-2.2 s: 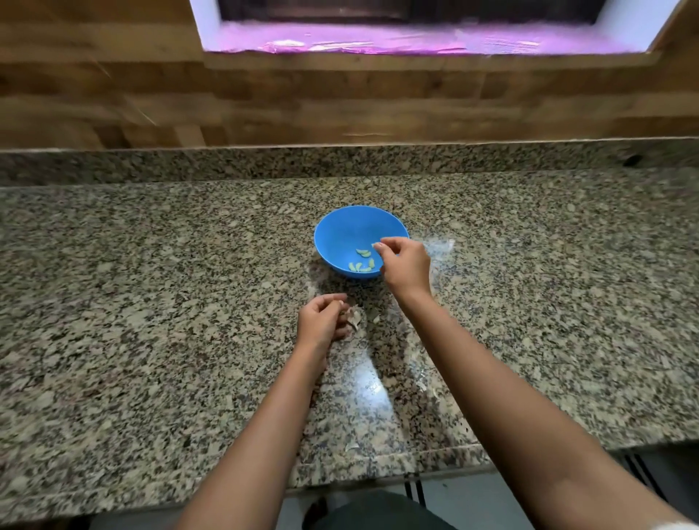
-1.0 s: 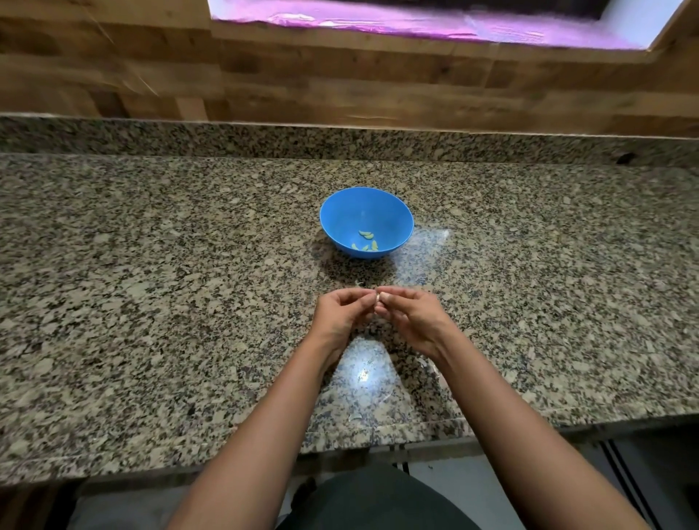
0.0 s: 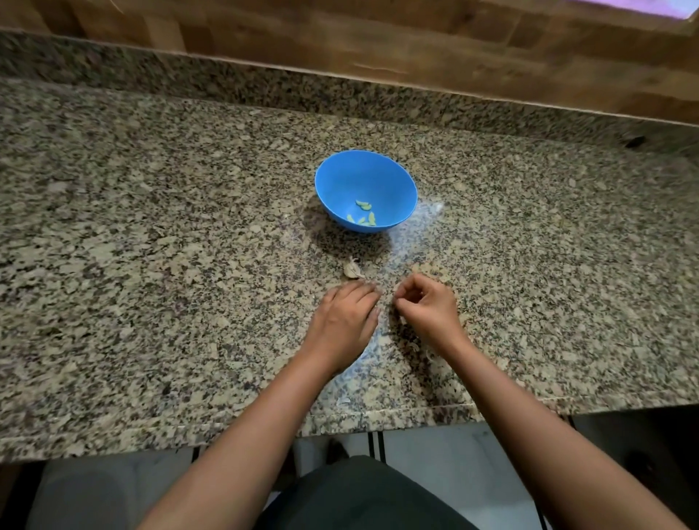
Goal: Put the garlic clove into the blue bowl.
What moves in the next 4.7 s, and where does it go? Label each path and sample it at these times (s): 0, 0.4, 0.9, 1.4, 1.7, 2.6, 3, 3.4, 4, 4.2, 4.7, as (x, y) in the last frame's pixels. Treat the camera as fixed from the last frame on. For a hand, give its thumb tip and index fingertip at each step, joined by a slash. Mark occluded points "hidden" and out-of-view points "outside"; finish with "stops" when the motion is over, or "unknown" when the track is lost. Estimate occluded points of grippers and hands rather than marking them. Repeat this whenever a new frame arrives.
small garlic clove: (395, 301) (396, 292) (399, 300) (394, 289) (403, 279) (402, 281) (403, 284) (403, 287) (406, 287) (409, 289) (406, 277)
left hand: (378, 309)/(377, 294) (375, 306)/(376, 293) (375, 305)/(380, 284) (389, 288)/(390, 283) (400, 276)/(397, 277) (400, 285)/(398, 281) (399, 286)/(401, 282) (399, 291)/(404, 288) (402, 286)/(408, 286) (405, 288)/(412, 293) (402, 279)/(405, 274)
right hand: (398, 302)/(396, 299) (395, 295)/(391, 284) (407, 299)/(399, 297) (397, 292)/(392, 288) (407, 281)/(404, 279) (404, 285)/(417, 275) (399, 282)/(423, 273) (405, 288)/(427, 275) (411, 289)/(423, 278) (409, 296)/(416, 279) (408, 281)/(402, 274)

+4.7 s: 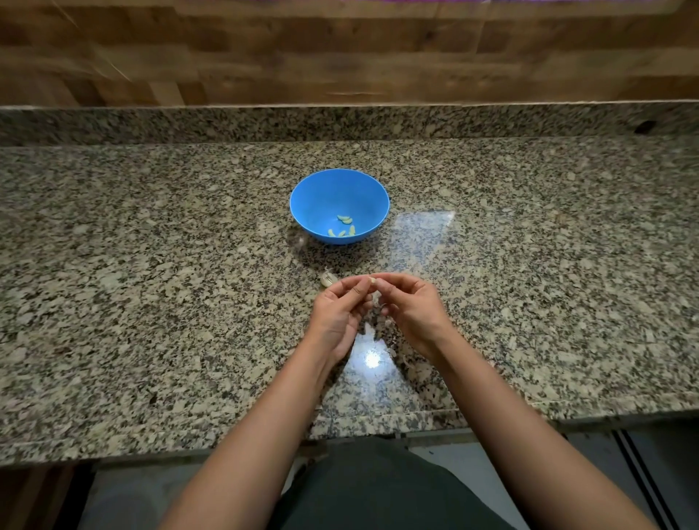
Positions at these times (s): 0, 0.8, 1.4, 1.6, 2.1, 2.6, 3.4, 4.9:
small garlic clove: (372, 282) (376, 283) (377, 285) (376, 285) (381, 286) (380, 285) (379, 303) (378, 284)
right hand: (375, 285)/(368, 279) (374, 291)/(372, 281) (377, 290)/(372, 281) (378, 291)/(372, 283) (382, 288)/(378, 284) (382, 287)/(380, 287) (381, 306)/(379, 307) (381, 282)/(377, 292)

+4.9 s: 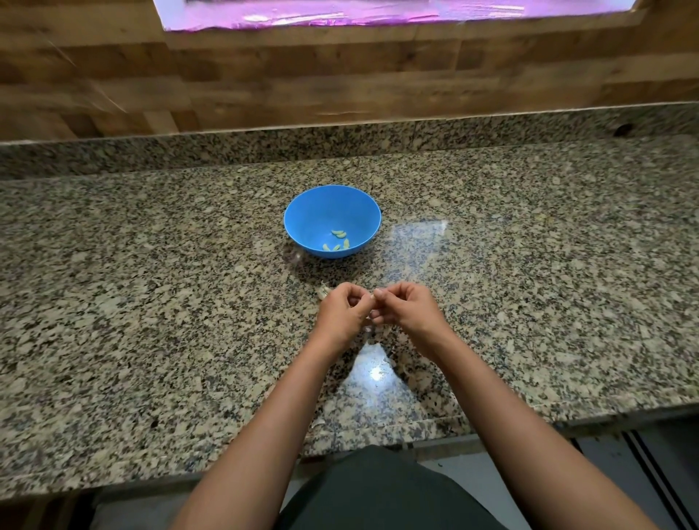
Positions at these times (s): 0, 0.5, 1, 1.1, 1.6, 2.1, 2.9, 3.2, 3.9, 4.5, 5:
left hand: (375, 292)/(371, 299) (366, 297)/(368, 293) (377, 296)/(376, 292) (376, 296)/(374, 290) (376, 293)/(366, 293) (360, 294)/(360, 292) (378, 298)/(374, 294) stops

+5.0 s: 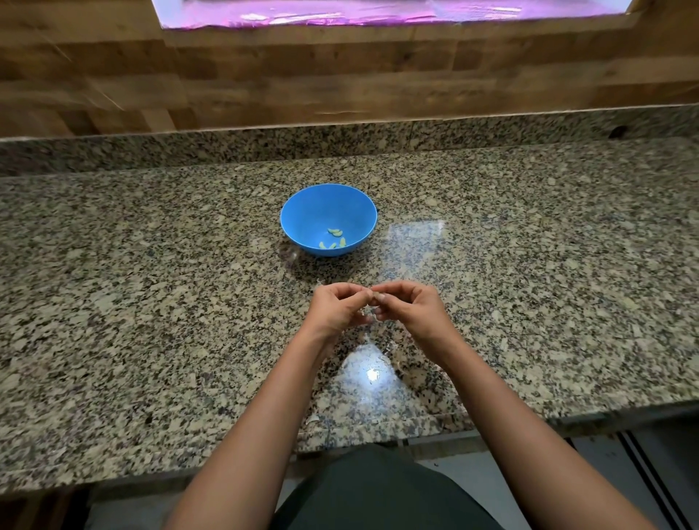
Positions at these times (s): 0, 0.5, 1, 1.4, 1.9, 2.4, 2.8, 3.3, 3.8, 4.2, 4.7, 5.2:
small garlic clove: (372, 294) (386, 291) (379, 289) (376, 286) (380, 295) (380, 301) (378, 297) (383, 291) (381, 293) (385, 286) stops
left hand: (372, 294)/(375, 298) (360, 300)/(363, 293) (376, 288)/(376, 289) (370, 284)/(370, 284) (378, 294)/(376, 289) (378, 300)/(373, 302) (375, 294)/(371, 298) (381, 291)/(379, 292) (382, 291)/(378, 295) (384, 282)/(377, 287) (370, 288)/(366, 287) (369, 300)/(361, 302)
right hand: (377, 298)/(370, 293) (390, 290)/(384, 285) (381, 293)/(380, 286) (380, 291)/(374, 284) (382, 296)/(379, 291) (381, 302)/(375, 301) (380, 300)/(375, 293) (385, 295)/(381, 288) (383, 294)/(379, 287) (381, 286)/(382, 279) (385, 292)/(383, 282) (386, 280)/(390, 265)

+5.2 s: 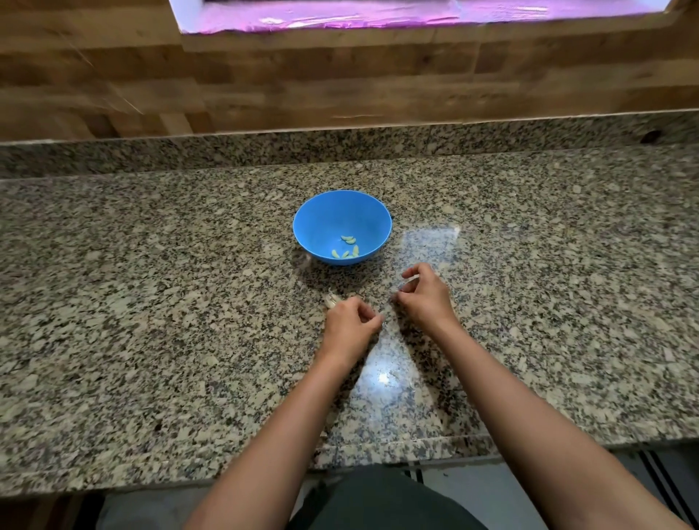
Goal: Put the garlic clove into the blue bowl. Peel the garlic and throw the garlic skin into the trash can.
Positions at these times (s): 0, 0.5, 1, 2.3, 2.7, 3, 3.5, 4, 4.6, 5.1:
garlic skin scraps: (380, 315) (372, 321) (358, 336) hidden outside hidden hidden hidden hidden hidden
left hand: (381, 312)/(372, 314) (359, 318)/(361, 309) (348, 339)/(351, 329) outside outside unknown
right hand: (399, 292)/(403, 276) (376, 329)/(375, 309) (369, 340)/(362, 337) outside outside outside outside outside (379, 291)/(388, 296) (379, 288)/(378, 292)

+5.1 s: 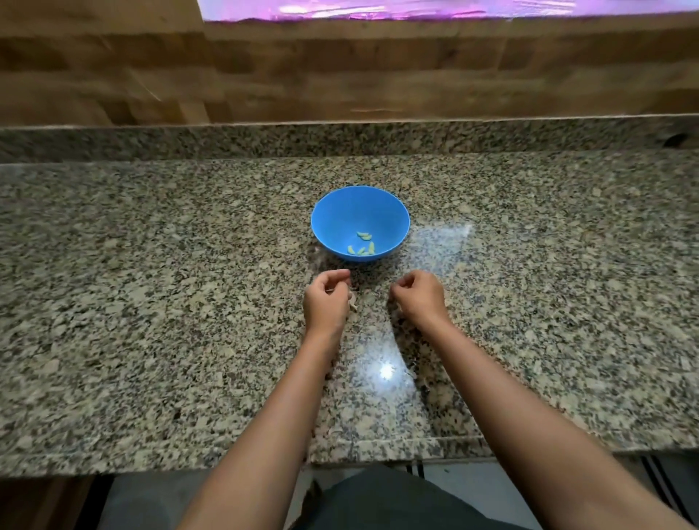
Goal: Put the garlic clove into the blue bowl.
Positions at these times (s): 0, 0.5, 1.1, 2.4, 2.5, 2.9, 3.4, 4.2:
partial garlic bulb: hidden (345, 292) (360, 288) (367, 290) (366, 288) (351, 284) (361, 291) (361, 291)
unpeeled garlic clove: hidden hidden hidden (373, 287) (370, 286) (391, 300) (388, 304) (382, 311)
left hand: (342, 283)/(350, 273) (351, 296)/(349, 282) (355, 281)/(360, 274) (368, 291)/(367, 286) (364, 288)/(365, 285) (353, 286)/(349, 278) (364, 305)/(355, 283) (381, 305)/(380, 307)
right hand: (395, 285)/(393, 289) (392, 232)/(384, 237) (365, 290)/(359, 292) (365, 287)/(369, 291) (363, 286)/(366, 288) (391, 292)/(390, 300) (402, 302)/(394, 307) (388, 313)/(385, 310)

